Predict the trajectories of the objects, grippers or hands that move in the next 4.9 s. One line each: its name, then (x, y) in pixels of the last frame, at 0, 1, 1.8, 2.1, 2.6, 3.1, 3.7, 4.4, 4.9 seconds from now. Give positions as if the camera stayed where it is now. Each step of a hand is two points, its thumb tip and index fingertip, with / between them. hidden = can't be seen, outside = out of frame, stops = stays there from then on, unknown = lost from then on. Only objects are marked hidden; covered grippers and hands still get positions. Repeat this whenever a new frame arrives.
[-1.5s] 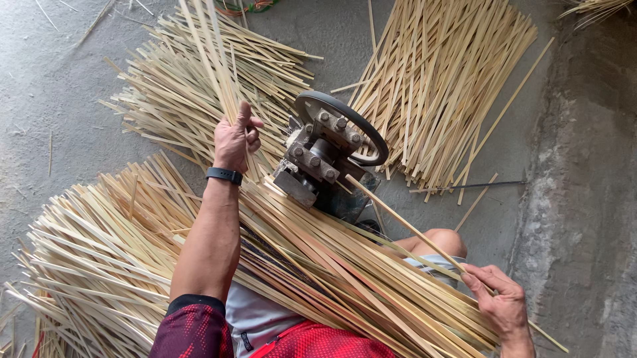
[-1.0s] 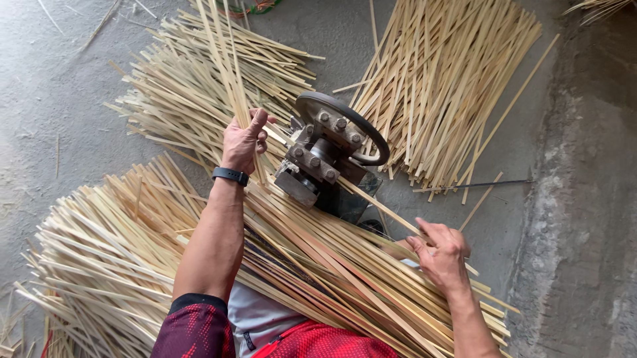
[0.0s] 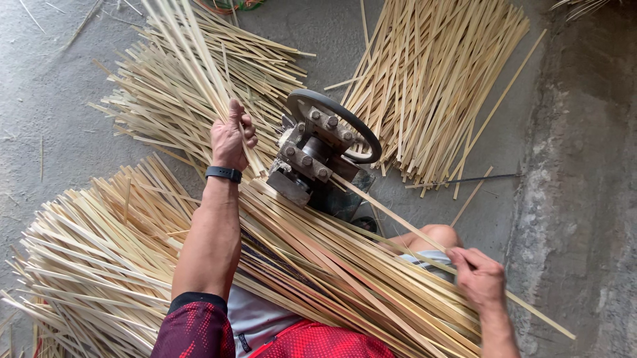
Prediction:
handful of pale split bamboo strips: (199, 65) (193, 66) (215, 68) (219, 64) (192, 64) (215, 64) (203, 65) (197, 66) (213, 59)
pale bamboo strip: (448, 253) (199, 91) hidden hidden hidden hidden hidden hidden hidden
pale bamboo strip: hidden (445, 268) (367, 199) (258, 127) hidden hidden hidden hidden hidden
pale bamboo strip: hidden hidden hidden (393, 248) (446, 249) (368, 199) (200, 90) hidden hidden
pale bamboo strip: hidden hidden hidden hidden hidden hidden (409, 253) (471, 262) (443, 247)
left hand: (229, 103)/(240, 111) (224, 103)/(233, 108) (251, 115)/(250, 114) (251, 109)/(252, 111) (226, 102)/(234, 110) (242, 106)/(248, 113) (234, 101)/(240, 106) (231, 109)/(235, 114) (255, 113)/(247, 109)
right hand: (452, 252)/(448, 248) (450, 267)/(449, 264) (410, 238)/(418, 224) (399, 253)/(400, 246) (465, 263)/(468, 260) (410, 235)/(414, 227) (419, 258)/(416, 254) (522, 292)/(519, 289) (463, 263)/(467, 256)

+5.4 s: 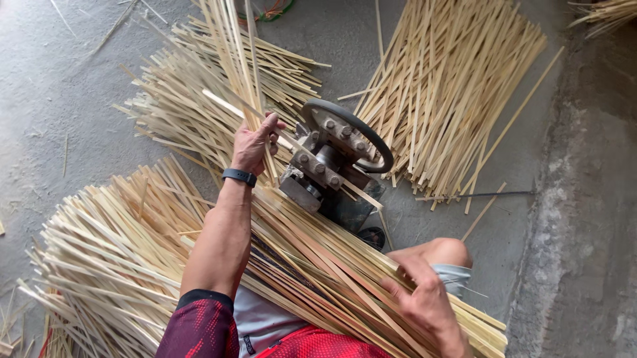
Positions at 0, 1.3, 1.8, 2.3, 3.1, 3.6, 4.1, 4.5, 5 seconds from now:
large bundle of bamboo strips: (358, 280) (332, 261) (335, 263) (341, 261) (341, 262) (343, 260) (344, 261) (341, 260) (347, 260)
left hand: (272, 116)/(271, 114) (147, 246)/(118, 251) (256, 224)/(240, 205) (259, 228)/(242, 209) (261, 220)/(247, 206) (264, 241)/(253, 226) (260, 262)/(265, 250) (286, 270)/(292, 260) (286, 280)/(292, 267)
right hand: (382, 281)/(391, 257) (329, 312)/(337, 291) (323, 317)/(337, 287) (340, 300)/(339, 279) (346, 296)/(346, 292) (367, 278)/(368, 252) (323, 318)/(333, 291) (370, 304)/(375, 288) (367, 300)/(368, 274)

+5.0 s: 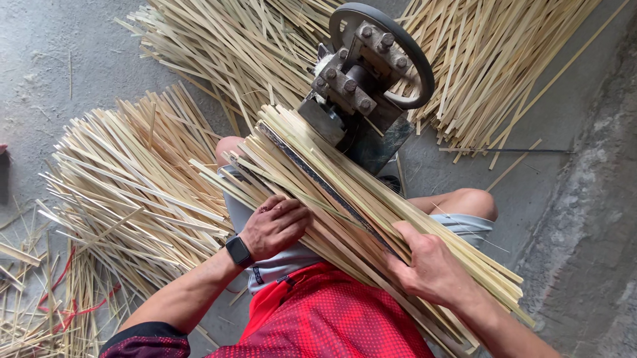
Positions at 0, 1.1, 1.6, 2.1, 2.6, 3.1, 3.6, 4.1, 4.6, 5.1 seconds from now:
large bundle of bamboo strips: (363, 217) (360, 215) (357, 209) (357, 223) (358, 224) (352, 223) (360, 228) stops
dark-skinned bamboo strip: hidden hidden hidden hidden hidden (475, 233) (469, 219) (298, 61) hidden hidden
tan bamboo strip: hidden hidden hidden hidden hidden hidden hidden hidden (460, 213) (444, 193)
left hand: (300, 232)/(307, 219) (300, 234)/(315, 221) (309, 205)/(325, 195) (304, 200)/(300, 183) (303, 205)/(299, 184) (307, 195)/(298, 168) (283, 131)/(267, 113) (297, 38)/(304, 40) (253, 20)/(264, 20) (274, 37)/(278, 48)
right hand: (385, 253)/(387, 229) (365, 284)/(379, 247) (386, 265)/(389, 232) (388, 245)/(393, 222) (389, 222)/(392, 208) (406, 211)/(409, 193) (412, 178)/(413, 169) (386, 202)/(386, 199) (437, 213)/(440, 201) (428, 192)/(430, 182)

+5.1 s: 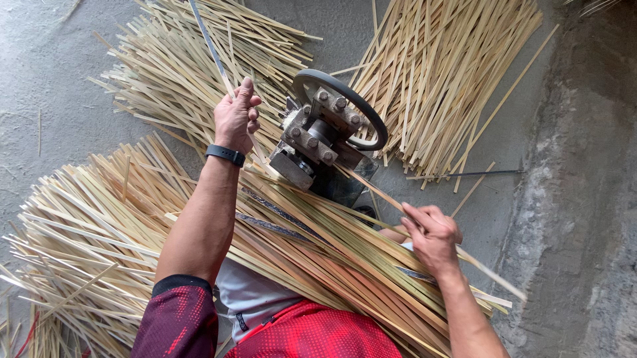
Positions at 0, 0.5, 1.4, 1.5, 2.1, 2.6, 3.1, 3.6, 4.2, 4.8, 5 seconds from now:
handful of dark and pale bamboo strips: (221, 68) (234, 57) (220, 58) (222, 59) (217, 59) (221, 63) (232, 54) (231, 60) (221, 56) (205, 59) (213, 56)
tan bamboo strip: (418, 221) (246, 83) hidden hidden hidden hidden hidden hidden hidden hidden hidden
dark-skinned bamboo strip: hidden hidden hidden hidden (444, 237) (443, 235) (268, 105) hidden hidden hidden hidden
left hand: (245, 81)/(250, 89) (250, 72)/(258, 82) (234, 68)/(247, 77) (234, 68)/(247, 77) (229, 71)/(243, 82) (253, 84)/(254, 86) (259, 76)/(260, 85) (251, 74)/(259, 85) (239, 73)/(254, 83) (220, 72)/(242, 77) (224, 73)/(246, 81)
right hand: (403, 221)/(404, 210) (370, 241)/(370, 238) (385, 250)/(387, 239) (388, 249)/(389, 238) (439, 236)/(439, 229) (439, 233)/(439, 228) (384, 230)/(382, 223) (402, 233)/(394, 228) (384, 231)/(383, 221) (440, 238)/(441, 226) (441, 238)/(444, 227)

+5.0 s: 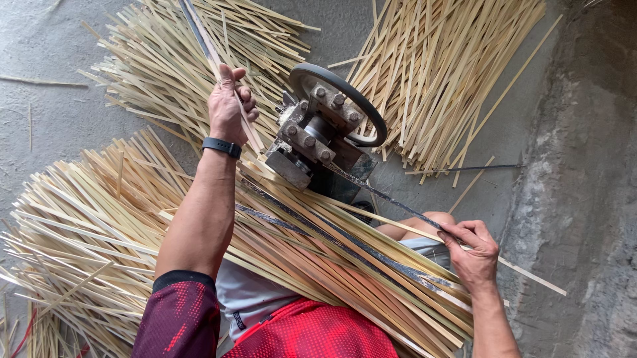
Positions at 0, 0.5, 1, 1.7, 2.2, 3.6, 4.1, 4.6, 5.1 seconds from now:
handful of dark and pale bamboo strips: (209, 50) (222, 54) (228, 50) (218, 57) (225, 62) (214, 56) (213, 51) (33, 93) (18, 262)
dark-skinned bamboo strip: (443, 230) (408, 209) (237, 74) hidden hidden hidden hidden hidden hidden
dark-skinned bamboo strip: hidden hidden hidden (440, 235) (371, 181) hidden hidden hidden hidden
pale bamboo strip: hidden hidden hidden hidden hidden (368, 182) (227, 72) hidden hidden
left hand: (220, 67)/(243, 75) (255, 76)/(255, 77) (254, 71)/(254, 75) (241, 74)/(244, 82) (254, 79)/(255, 80) (245, 80)/(242, 83) (240, 68)/(243, 73) (101, 123)/(91, 122) (76, 246)/(71, 257)
right hand: (442, 234)/(445, 223) (410, 227)/(413, 211) (385, 249)/(385, 246) (446, 235)/(446, 230) (404, 218)/(411, 202) (417, 222)/(419, 213) (399, 237)/(399, 225) (392, 235)/(391, 226) (377, 257)/(380, 239)

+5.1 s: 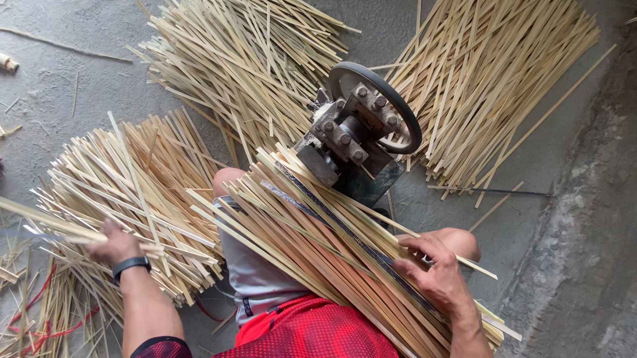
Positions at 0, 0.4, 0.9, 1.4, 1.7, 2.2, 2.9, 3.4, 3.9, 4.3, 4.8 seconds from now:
handful of dark and pale bamboo strips: (55, 224) (154, 68) (266, 56) (280, 50) (281, 40) (243, 44) (271, 42) (243, 45) (267, 48) (271, 39) (356, 34)
dark-skinned bamboo strip: hidden hidden (467, 259) (369, 159) (291, 72) hidden hidden hidden hidden hidden hidden
dark-skinned bamboo strip: hidden hidden hidden hidden (396, 251) (473, 257) (295, 84) hidden hidden hidden hidden
dark-skinned bamboo strip: hidden hidden hidden hidden hidden hidden (396, 243) (471, 251) (395, 187) (282, 70) hidden
left hand: (106, 216)/(100, 226) (189, 101)/(195, 105) (293, 87)/(287, 84) (310, 83)/(300, 80) (304, 69)/(300, 73) (261, 57)/(264, 68) (295, 68)/(291, 67) (263, 60)/(265, 67) (290, 78)/(286, 78) (293, 69)/(291, 73) (363, 79)/(351, 76)
right hand: (396, 265)/(399, 247) (396, 264)/(397, 255) (473, 264)/(470, 255) (412, 242)/(419, 230) (406, 256)/(407, 251) (492, 269)/(487, 266) (400, 251)/(401, 244) (477, 260)/(480, 246) (427, 234)/(435, 216) (418, 225)/(422, 213) (426, 208)/(436, 172)

